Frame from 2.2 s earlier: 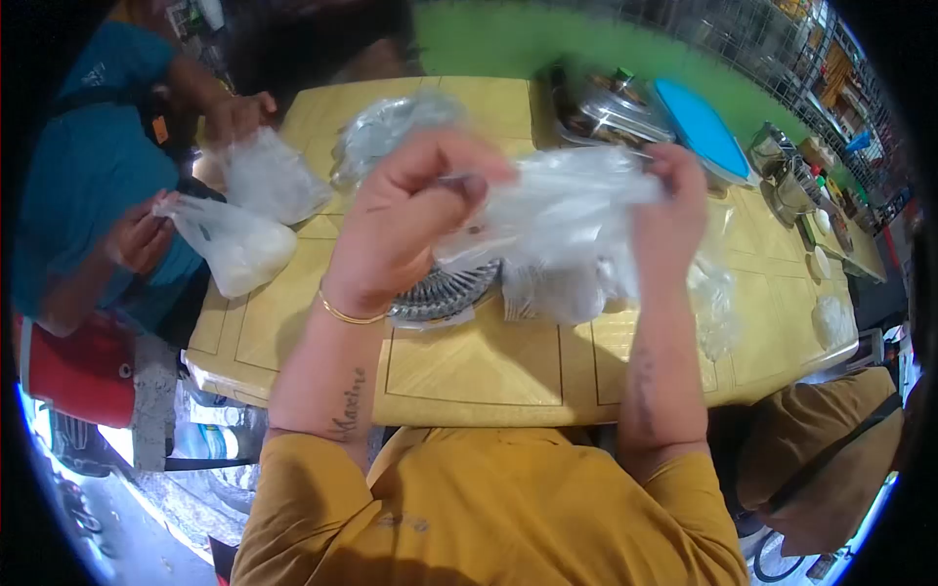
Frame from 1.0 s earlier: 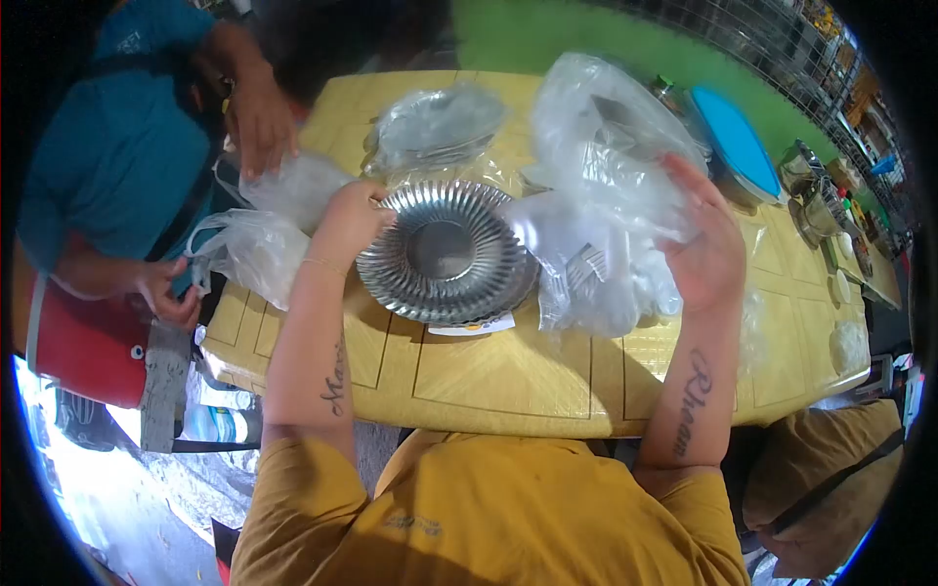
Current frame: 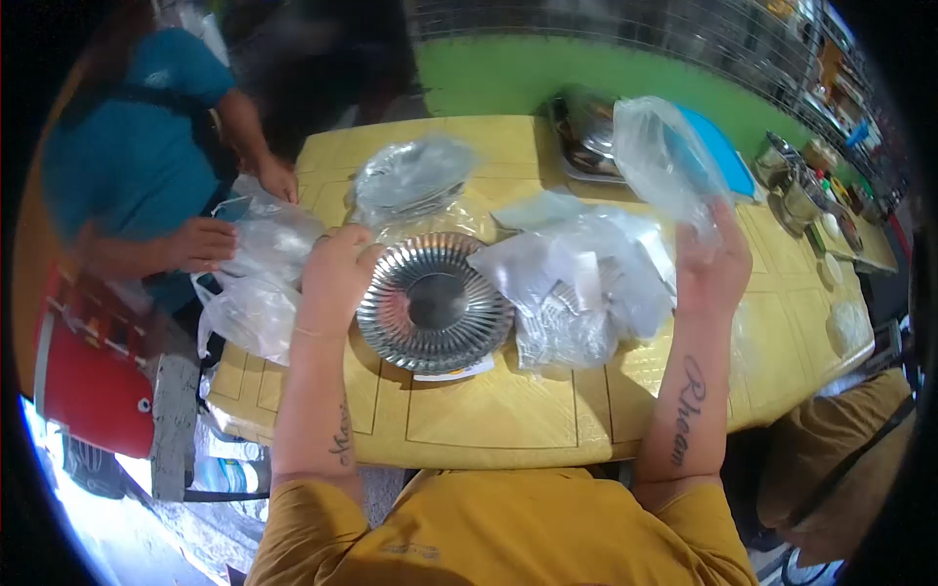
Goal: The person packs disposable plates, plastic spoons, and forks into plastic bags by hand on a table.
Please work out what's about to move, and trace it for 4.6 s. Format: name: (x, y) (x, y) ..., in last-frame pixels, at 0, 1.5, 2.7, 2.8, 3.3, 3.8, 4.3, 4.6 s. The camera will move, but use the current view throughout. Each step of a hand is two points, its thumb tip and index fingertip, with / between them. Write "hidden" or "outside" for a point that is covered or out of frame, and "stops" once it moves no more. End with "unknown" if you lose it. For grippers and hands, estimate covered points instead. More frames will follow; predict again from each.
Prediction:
clear plastic bag: (667, 161) (708, 171) (726, 191) (723, 188) (717, 189) (718, 194) (670, 191) (560, 165)
left hand: (377, 250)/(363, 234) (628, 284)/(627, 273) (674, 316)/(680, 308) (674, 315)/(681, 307) (671, 326)/(682, 318) (684, 306)/(691, 301) (440, 264)/(461, 245) (416, 283)/(419, 263)
right hand: (720, 213)/(716, 192) (749, 225)/(746, 212) (766, 239)/(762, 227) (763, 237)/(760, 225) (760, 235)/(755, 222) (761, 232)/(753, 222) (733, 213)/(724, 198) (649, 229)/(624, 195)

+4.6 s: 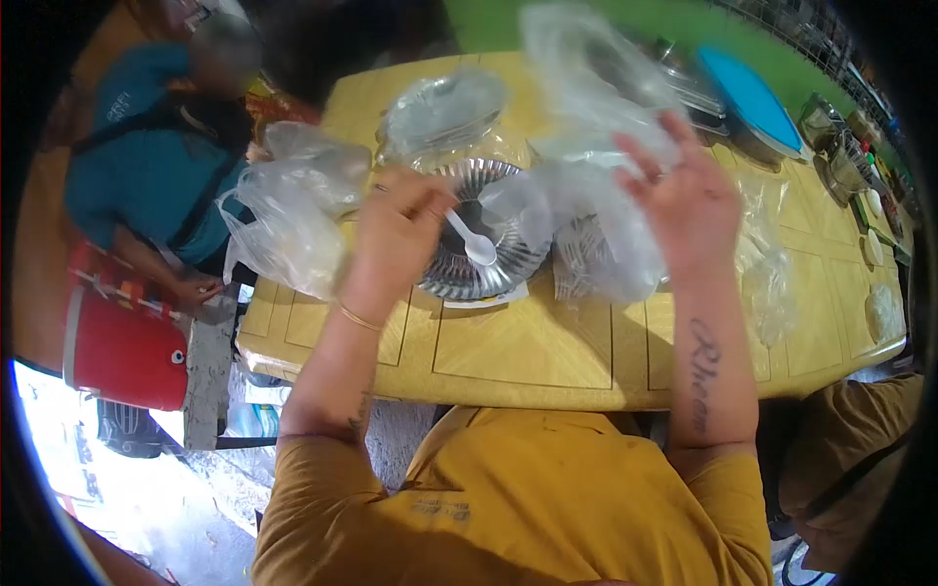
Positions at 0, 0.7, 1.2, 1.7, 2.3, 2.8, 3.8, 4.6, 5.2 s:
clear plastic bag: (594, 81) (575, 118) (791, 128) (723, 120) (721, 122) (718, 128) (712, 103) (614, 125) (548, 112)
silver disposable plate: (481, 230) (481, 230) (481, 230) (481, 230) (481, 230) (481, 230) (470, 231) (458, 227) (500, 225)
white plastic spoon: (469, 239) (460, 202) (478, 215) (478, 215) (478, 215) (478, 215) (462, 229) (474, 235) (539, 226)
white plastic fork: hidden hidden hidden hidden hidden (587, 203) (458, 219) (461, 221) (532, 206)
left hand: (444, 204)/(447, 183) (425, 169)/(420, 170) (711, 212)/(716, 209) (609, 203)/(591, 192) (596, 207)/(580, 207) (553, 209)/(536, 219) (401, 232)/(385, 221) (372, 222)/(374, 211) (398, 229)/(405, 214)
right hand: (692, 151)/(664, 116) (614, 178)/(630, 105) (782, 165)/(780, 161) (706, 153)/(725, 156) (702, 159)/(730, 153) (704, 166)/(729, 157) (708, 146)/(741, 115) (678, 164)/(679, 119) (618, 215)/(580, 130)

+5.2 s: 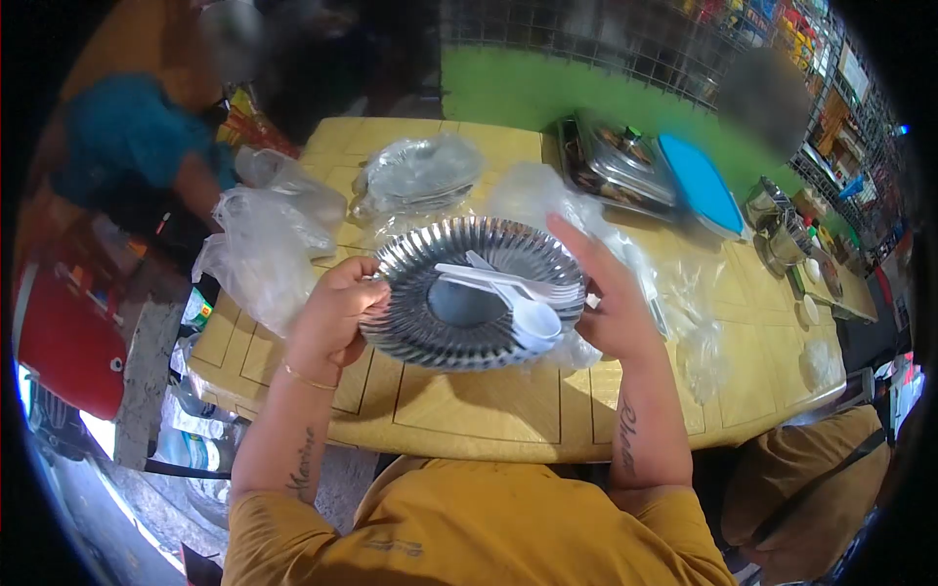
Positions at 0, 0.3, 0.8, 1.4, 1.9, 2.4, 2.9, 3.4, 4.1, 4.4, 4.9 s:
clear plastic bag: (535, 202) (554, 216) (595, 226) (558, 208) (510, 211) (515, 229) (523, 228) (524, 219) (524, 216) (544, 218) (511, 201)
silver disposable plate: (472, 293) (494, 247) (526, 227) (524, 226) (499, 224) (503, 240) (523, 231) (508, 230) (517, 234) (538, 234) (504, 217)
white plastic spoon: (514, 299) (532, 250) hidden hidden (470, 241) (482, 262) hidden hidden hidden hidden hidden
white plastic fork: (509, 281) (512, 232) hidden hidden (456, 226) (468, 260) hidden hidden hidden hidden hidden
left hand: (382, 285)/(389, 272) (423, 259)/(418, 242) (453, 266)/(458, 232) (471, 273)/(478, 249) (385, 227)/(418, 205) (407, 228)/(408, 229) (488, 305)/(445, 260) (448, 274)/(460, 277) (445, 279)/(452, 284) (436, 284)/(446, 287) (421, 272)/(430, 275)
right hand: (580, 294)/(561, 222) (588, 295)/(570, 221) (560, 296)/(570, 232) (485, 321)/(498, 254) (568, 286)/(556, 246) (581, 276)/(573, 242) (607, 273)/(605, 234) (560, 286)/(565, 257) (563, 291)/(574, 265) (611, 271)/(625, 247) (546, 298)/(550, 267)

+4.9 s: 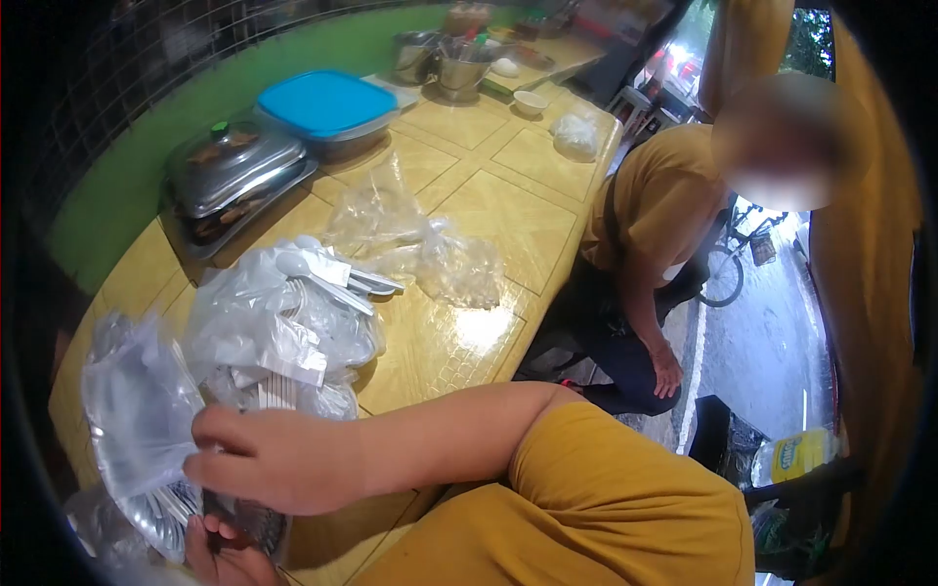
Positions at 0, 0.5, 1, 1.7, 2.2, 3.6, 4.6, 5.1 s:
clear plastic bag: (139, 410) (160, 428) (149, 440) (159, 418) (172, 404) (197, 411) (75, 405) (106, 382)
silver disposable plate: (147, 447) (163, 446) (154, 456) (160, 442) (170, 441) (177, 404) (74, 407) (106, 382)
left hand: (186, 520)/(192, 513) (204, 520)/(203, 514) (198, 511)/(198, 507) (193, 514)/(199, 510) (195, 521)/(202, 521) (278, 549)/(233, 546) (84, 440)/(81, 433) (100, 430)/(94, 442)
right hand: (235, 495)/(203, 472) (253, 404)/(199, 370) (250, 445)/(205, 430) unknown

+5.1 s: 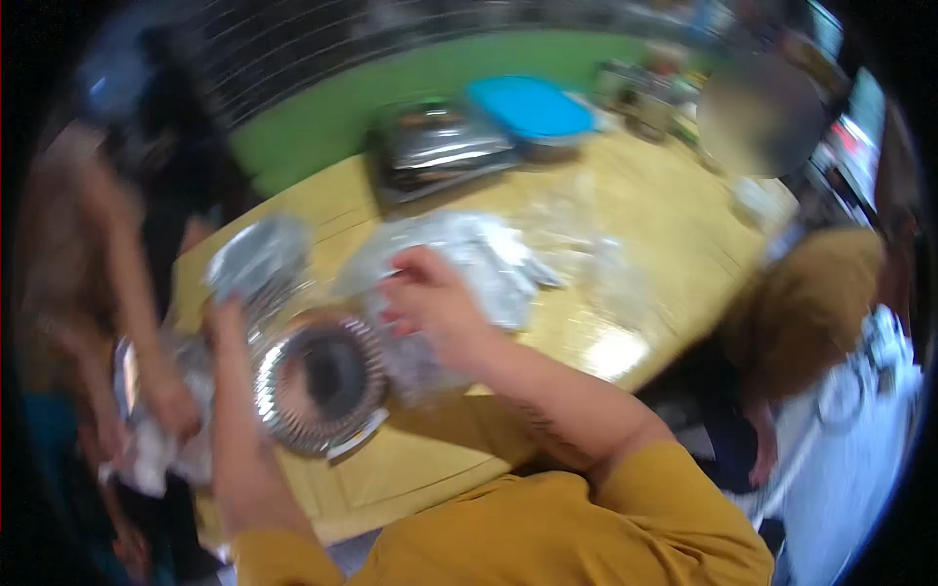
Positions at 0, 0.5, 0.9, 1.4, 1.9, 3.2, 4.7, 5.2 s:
clear plastic bag: hidden hidden hidden (439, 297) (433, 278) (377, 186) (407, 241) (383, 292)
left hand: (233, 291)/(219, 298) (242, 300)/(221, 294) (358, 303)/(354, 284) (416, 296)/(415, 285) (419, 283)/(410, 279) (426, 211)/(390, 154) (312, 263)/(298, 259) (321, 295)/(311, 233)
right hand: (386, 287)/(392, 270) (454, 228)/(461, 210) (491, 201)/(498, 193) (439, 264)/(437, 241) (463, 269)/(453, 253) (449, 205)/(430, 214) (515, 187)/(505, 167) (461, 257)/(450, 200)

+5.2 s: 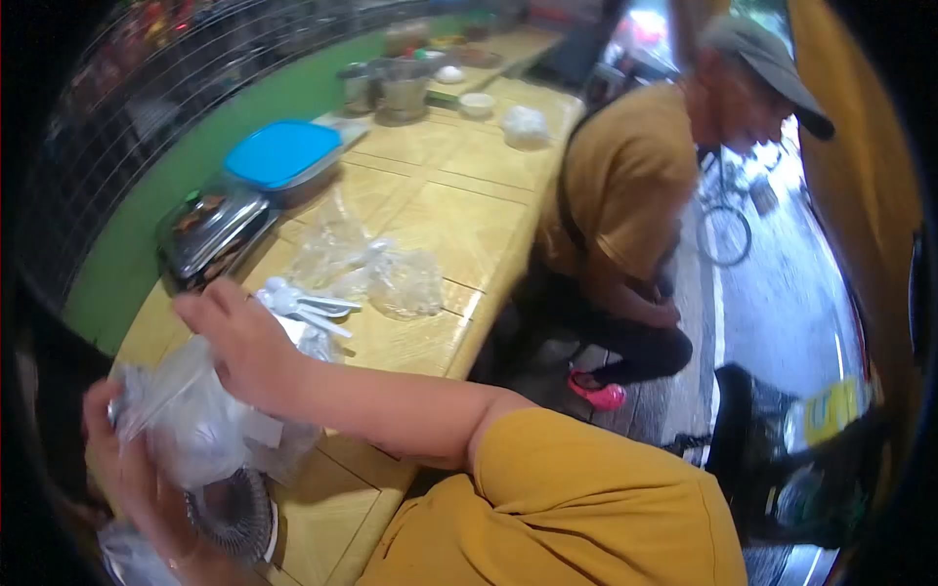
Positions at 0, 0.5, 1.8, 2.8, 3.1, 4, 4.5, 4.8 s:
clear plastic bag: (183, 410) (170, 440) (214, 209) (245, 278) (230, 258) (171, 295) (192, 284) (193, 288)
left hand: (148, 437)/(120, 391) (168, 488)/(147, 458) (181, 480)/(158, 464) (259, 406)/(257, 399) (253, 402)/(251, 403) (183, 407)/(186, 381) (229, 526)/(214, 508) (196, 516)/(188, 508)
right hand: (225, 346)/(185, 308) (202, 396)/(172, 394) (278, 214)/(280, 195) (297, 287)/(275, 235) (287, 274)/(275, 221) (227, 311)/(233, 249) (232, 297)/(246, 241) (232, 295)/(242, 246)

